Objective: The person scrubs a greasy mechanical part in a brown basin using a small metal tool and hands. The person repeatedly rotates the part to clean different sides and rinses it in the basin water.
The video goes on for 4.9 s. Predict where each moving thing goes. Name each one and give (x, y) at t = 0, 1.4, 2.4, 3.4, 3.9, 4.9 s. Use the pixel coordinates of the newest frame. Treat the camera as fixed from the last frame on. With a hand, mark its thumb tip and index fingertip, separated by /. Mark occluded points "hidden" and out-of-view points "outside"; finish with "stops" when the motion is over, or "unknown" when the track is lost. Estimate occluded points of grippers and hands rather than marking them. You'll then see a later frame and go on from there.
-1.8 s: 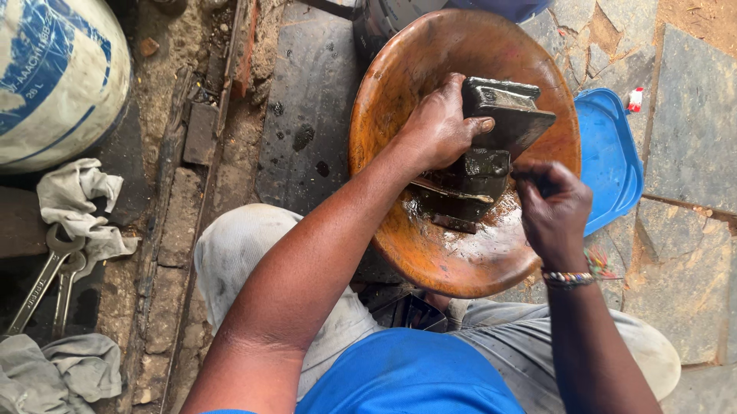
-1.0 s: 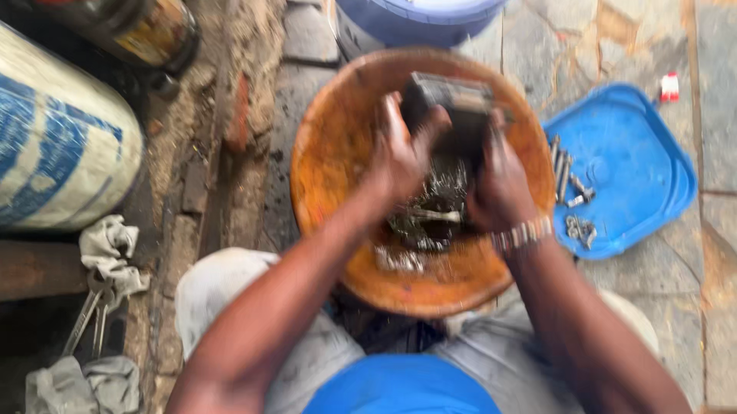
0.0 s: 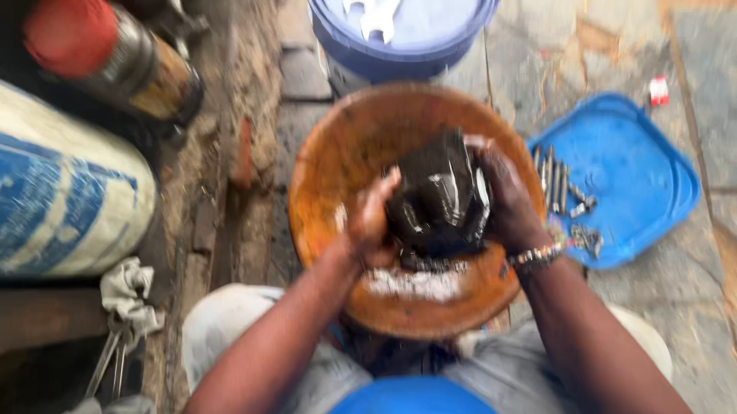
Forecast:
greasy black engine mount: (438, 195) (437, 164) (433, 183) (429, 187) (427, 189) (420, 193)
left hand: (397, 173)/(423, 173) (386, 170)/(404, 158) (393, 178)/(411, 182) (391, 179)/(404, 184) (395, 182)/(407, 184) (398, 192)/(400, 181)
right hand: (489, 151)/(451, 151) (471, 188)/(470, 145) (440, 205)/(445, 171) (436, 205)/(438, 174) (436, 207)/(438, 177) (426, 221)/(434, 185)

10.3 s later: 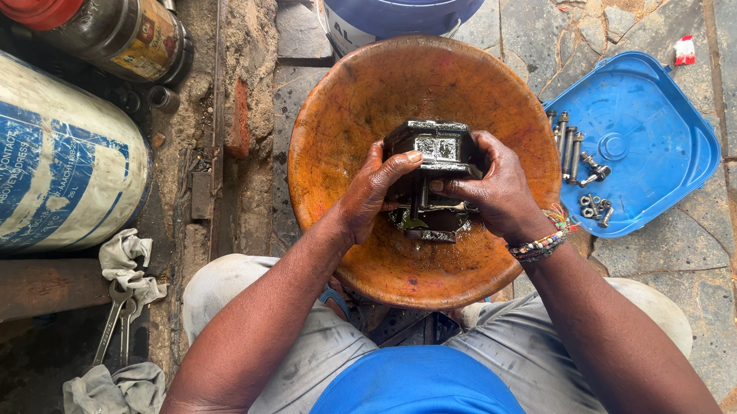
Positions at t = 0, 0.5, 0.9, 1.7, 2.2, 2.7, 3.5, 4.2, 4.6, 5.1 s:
greasy black engine mount: (433, 155) (434, 156) (433, 155) (432, 154) (433, 154) (433, 154) (433, 153) (433, 153) (478, 150) (496, 144)
left hand: (413, 158)/(405, 141) (414, 157)/(406, 142) (414, 157)/(404, 142) (414, 156)/(403, 141) (414, 155)/(404, 140) (414, 155)/(405, 140) (414, 155)/(404, 139) (415, 153)/(407, 139) (440, 176)/(424, 111) (460, 182)/(429, 82)
right hand: (438, 188)/(447, 147) (437, 188)/(446, 147) (437, 188)/(445, 148) (437, 187)/(446, 147) (436, 188)/(445, 147) (437, 187)/(446, 147) (437, 185)/(445, 147) (439, 184)/(447, 145) (467, 198)/(513, 89) (483, 188)/(555, 84)

